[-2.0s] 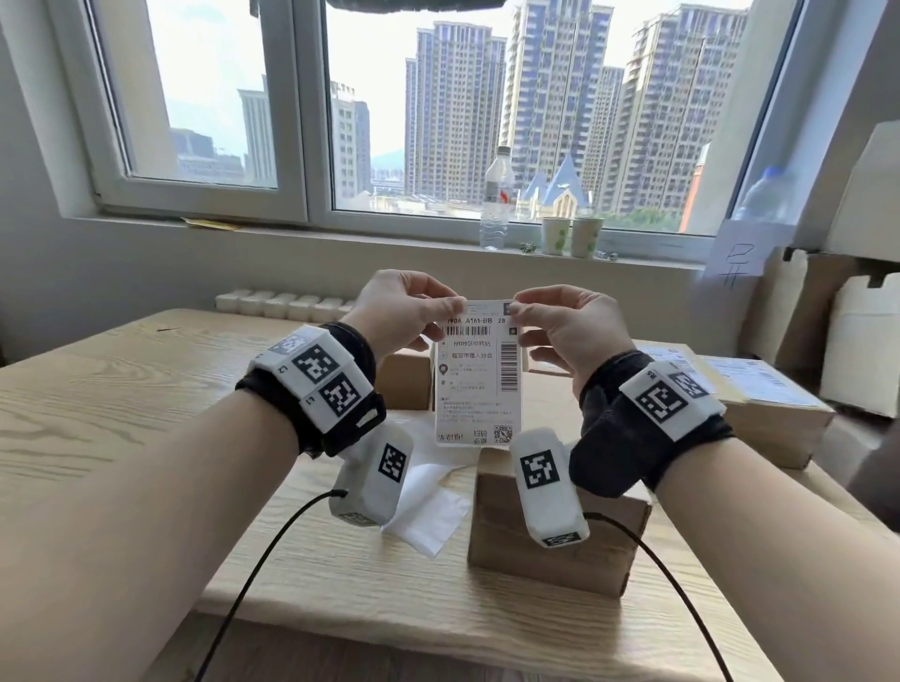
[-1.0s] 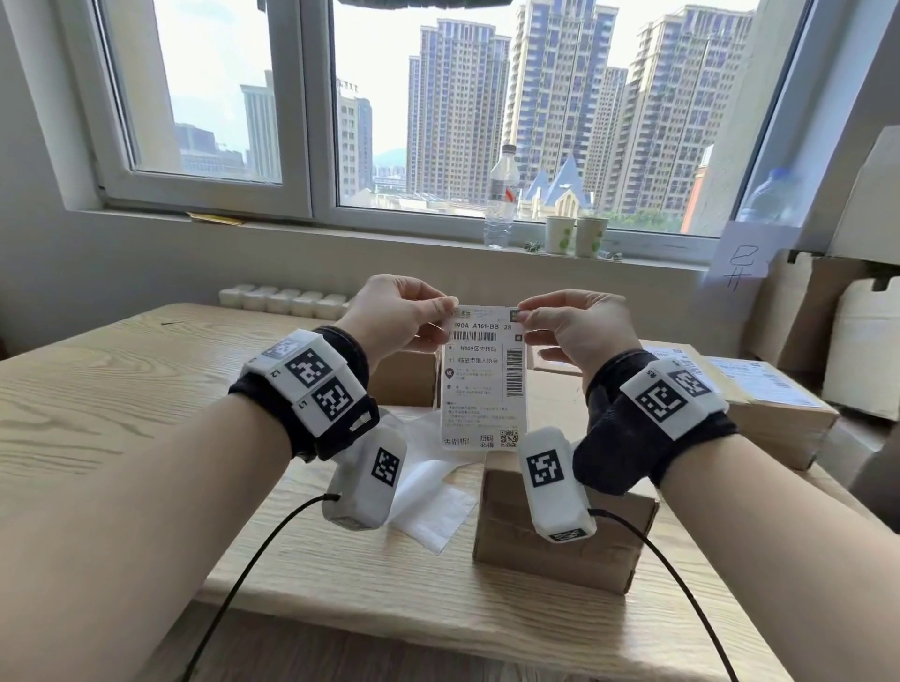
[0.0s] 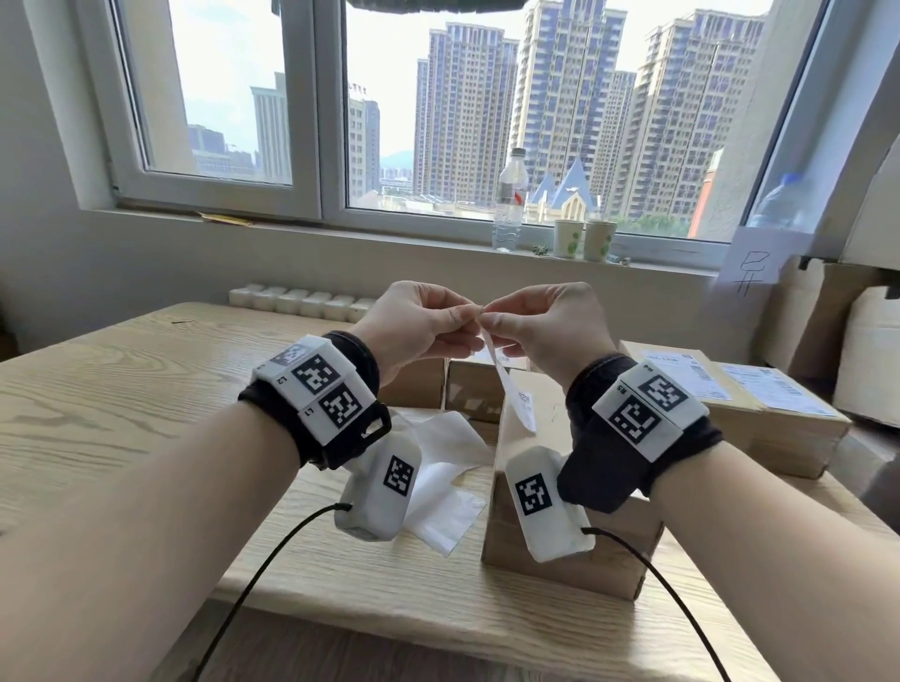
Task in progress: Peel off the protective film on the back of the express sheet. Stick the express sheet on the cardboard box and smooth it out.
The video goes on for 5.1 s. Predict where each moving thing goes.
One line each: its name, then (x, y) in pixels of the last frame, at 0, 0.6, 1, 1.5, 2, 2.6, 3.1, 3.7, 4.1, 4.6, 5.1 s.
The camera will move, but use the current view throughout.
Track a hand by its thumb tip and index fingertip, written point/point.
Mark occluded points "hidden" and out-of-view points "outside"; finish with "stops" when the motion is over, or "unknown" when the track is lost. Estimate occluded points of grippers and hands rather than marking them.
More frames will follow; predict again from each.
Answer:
white printed express label: (506, 377) (507, 379) (510, 376) (510, 377) (511, 323) (554, 353) (578, 336) (578, 409) (582, 407) (573, 429) (574, 429)
translucent white backing film: hidden hidden hidden hidden (467, 343) (384, 494) stops
left hand: (474, 311)/(483, 318) (477, 318)/(490, 324) (483, 317)/(493, 325) (488, 314)/(496, 324) (425, 340)/(428, 354) (428, 351)/(401, 351) (554, 344)/(540, 354) (561, 449)/(555, 365) (571, 463)/(558, 345) (581, 479)/(547, 358) (563, 456)/(540, 362)
right hand: (474, 315)/(479, 313) (484, 317)/(482, 318) (487, 314)/(490, 322) (493, 311)/(491, 323) (548, 310)/(538, 316) (591, 304)/(583, 305) (626, 299)/(627, 324) (595, 457)/(603, 397) (588, 467)/(599, 370) (581, 474)/(590, 368) (576, 445)/(600, 392)

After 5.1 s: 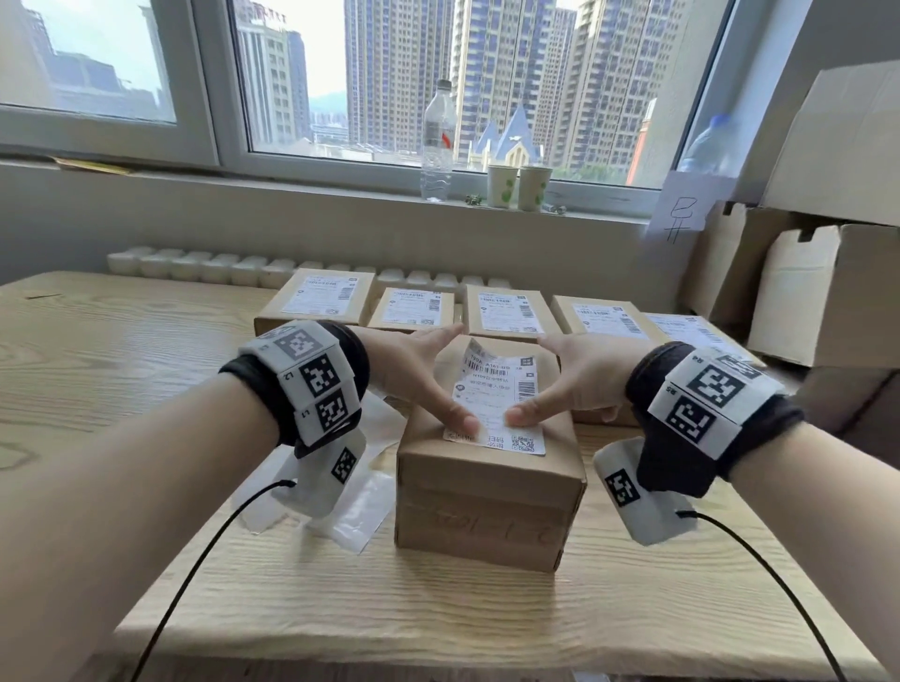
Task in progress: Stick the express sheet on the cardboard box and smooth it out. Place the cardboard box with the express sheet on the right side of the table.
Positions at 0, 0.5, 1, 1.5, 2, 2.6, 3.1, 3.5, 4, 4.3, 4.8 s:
white printed express label: (496, 399) (497, 404) (494, 407) (494, 407) (494, 407) (494, 407) (495, 407) (457, 308) (237, 167) (172, 194) (200, 286)
brown cardboard box: (488, 453) (488, 453) (488, 453) (488, 453) (488, 453) (488, 453) (492, 455) (451, 344) (236, 195) (171, 224) (203, 321)
left hand: (481, 433)/(463, 325) (498, 371)/(471, 323) (478, 339)/(462, 334) (477, 343)/(473, 338) (489, 433)/(481, 346) (484, 455)/(484, 353) (468, 426)/(430, 406) (427, 301)/(416, 307) (190, 157)/(154, 125) (130, 190)/(93, 154) (167, 283)/(165, 272)
right hand: (496, 419)/(527, 354) (496, 375)/(533, 343) (514, 349)/(533, 345) (500, 385)/(512, 344) (505, 451)/(515, 359) (506, 458)/(510, 359) (531, 423)/(534, 391) (502, 327)/(519, 253) (241, 243)/(287, 139) (184, 263)/(197, 196) (218, 303)/(216, 266)

